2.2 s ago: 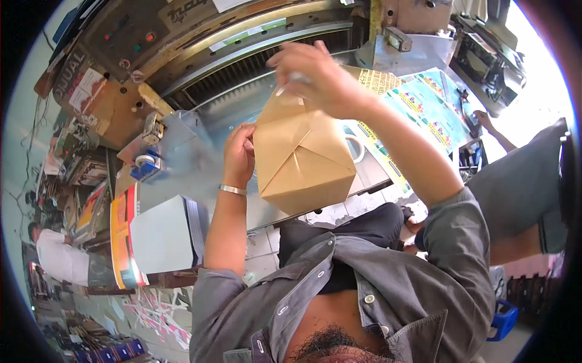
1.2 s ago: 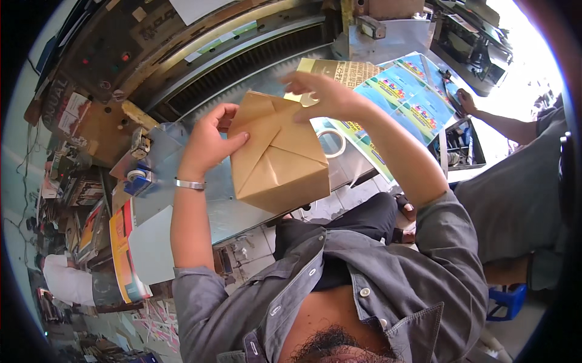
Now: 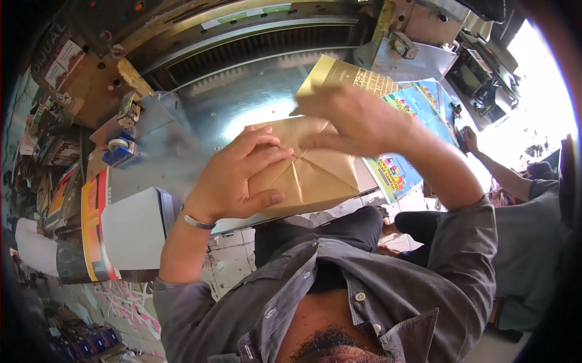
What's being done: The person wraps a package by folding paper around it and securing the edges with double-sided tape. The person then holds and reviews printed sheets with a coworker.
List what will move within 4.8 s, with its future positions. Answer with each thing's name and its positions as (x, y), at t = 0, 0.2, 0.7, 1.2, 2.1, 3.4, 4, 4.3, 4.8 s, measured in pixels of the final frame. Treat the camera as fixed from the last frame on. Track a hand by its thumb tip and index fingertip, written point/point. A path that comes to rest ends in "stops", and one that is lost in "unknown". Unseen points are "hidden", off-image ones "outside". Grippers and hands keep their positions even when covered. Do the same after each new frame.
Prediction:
brown paper-wrapped package: (303, 170) (301, 170) (302, 170) (317, 158) (225, 182) (206, 149) stops
left hand: (287, 196)/(288, 155) (249, 192)/(242, 160) (237, 213)/(219, 159) (254, 165)/(268, 157) (204, 237)/(190, 224) (280, 208)/(276, 202) (278, 206)/(277, 200) (238, 259)/(233, 258) (248, 284)/(244, 286)
right hand: (308, 146)/(295, 116) (266, 187)/(248, 121) (287, 182)/(259, 114) (341, 155)/(324, 151) (271, 186)/(251, 153) (341, 249)/(350, 230) stops

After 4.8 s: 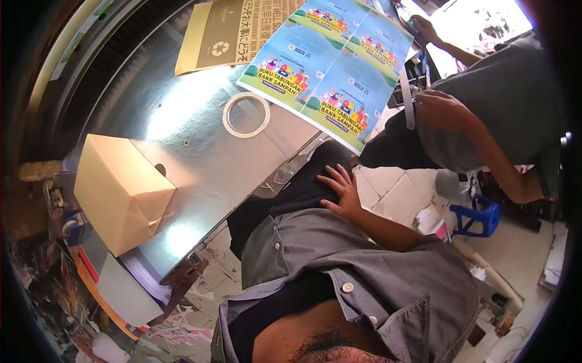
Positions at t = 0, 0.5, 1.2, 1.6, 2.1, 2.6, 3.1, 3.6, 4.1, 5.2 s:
blue printed cover sheets: (327, 68) (327, 68) (327, 68) (327, 68) (327, 68) (327, 68) (327, 68) (338, 49) (308, 88) (264, 21)
left hand: (247, 270)/(245, 273) (253, 261)/(251, 265) (257, 261)/(255, 265) (261, 263)/(259, 268) (264, 270)/(263, 275) (261, 274)/(261, 279) (236, 286)/(236, 291) (267, 211)/(262, 207) (256, 155)/(257, 134) (128, 61)/(122, 53)
right hand: (319, 204)/(319, 178) (320, 204)/(321, 178) (322, 204)/(322, 178) (324, 203)/(323, 177) (321, 203)/(322, 177) (322, 204)/(322, 177) (350, 162)/(337, 154) (369, 104)/(364, 94) (293, 160)/(289, 142) (394, 38)/(339, 18)

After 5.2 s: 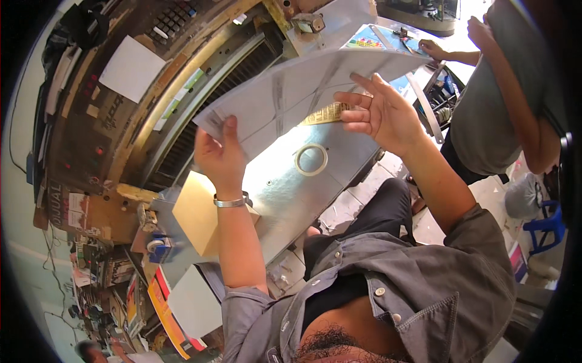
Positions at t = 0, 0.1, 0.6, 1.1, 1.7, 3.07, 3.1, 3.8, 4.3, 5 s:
blue printed cover sheets: (300, 93) (295, 88) (289, 78) (329, 102) (385, 142) (317, 146) (317, 148) (327, 166) stops
left hand: (231, 119)/(225, 114) (213, 96)/(208, 94) (201, 71)/(192, 62) (303, 150)/(270, 104) (338, 171)/(317, 150) (284, 178)/(269, 160) (289, 180)/(272, 161) (295, 183)/(276, 164) (291, 186)/(272, 167) (294, 179)/(276, 159)
right hand: (378, 75)/(346, 76) (375, 80)/(350, 73) (397, 82)/(402, 21) (348, 181)/(334, 170) (344, 179)/(343, 138) (356, 105)/(359, 87) (355, 106)/(359, 86) (333, 159)/(336, 126) (336, 161)/(343, 130) (363, 160)/(375, 124)

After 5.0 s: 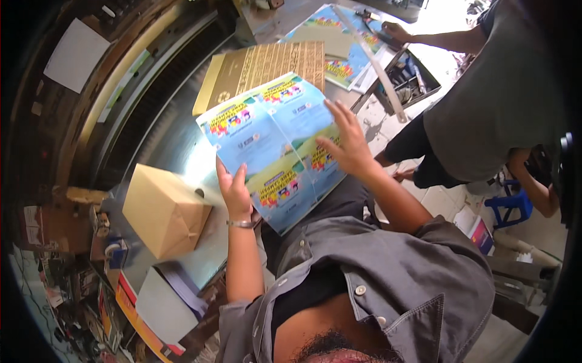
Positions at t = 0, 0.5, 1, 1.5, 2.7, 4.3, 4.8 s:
blue printed cover sheets: (277, 150) (281, 153) (288, 128) (288, 108) (329, 88) (438, 26) (438, 26)
left hand: (243, 166)/(223, 145) (238, 171)/(214, 149) (234, 169)/(210, 145) (241, 158)/(227, 139) (282, 98)/(274, 80) (284, 138)/(255, 80) unknown
right hand: (317, 140)/(329, 102) (337, 138)/(346, 115) (354, 127)/(354, 109) (359, 117)/(361, 103) (404, 140)/(408, 136) (402, 75)/(407, 29) (355, 150)/(334, 107)

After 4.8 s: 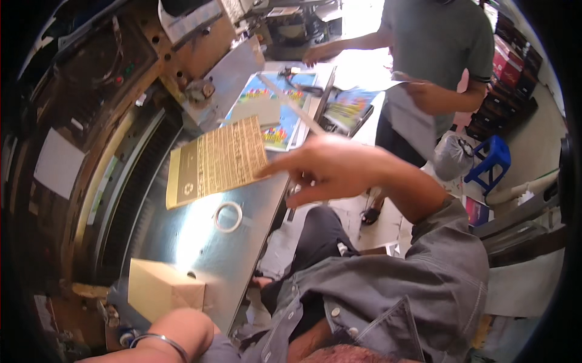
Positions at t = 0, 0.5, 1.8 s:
right hand: (294, 203)/(269, 175) (305, 278)/(295, 269) (213, 274)/(182, 250)

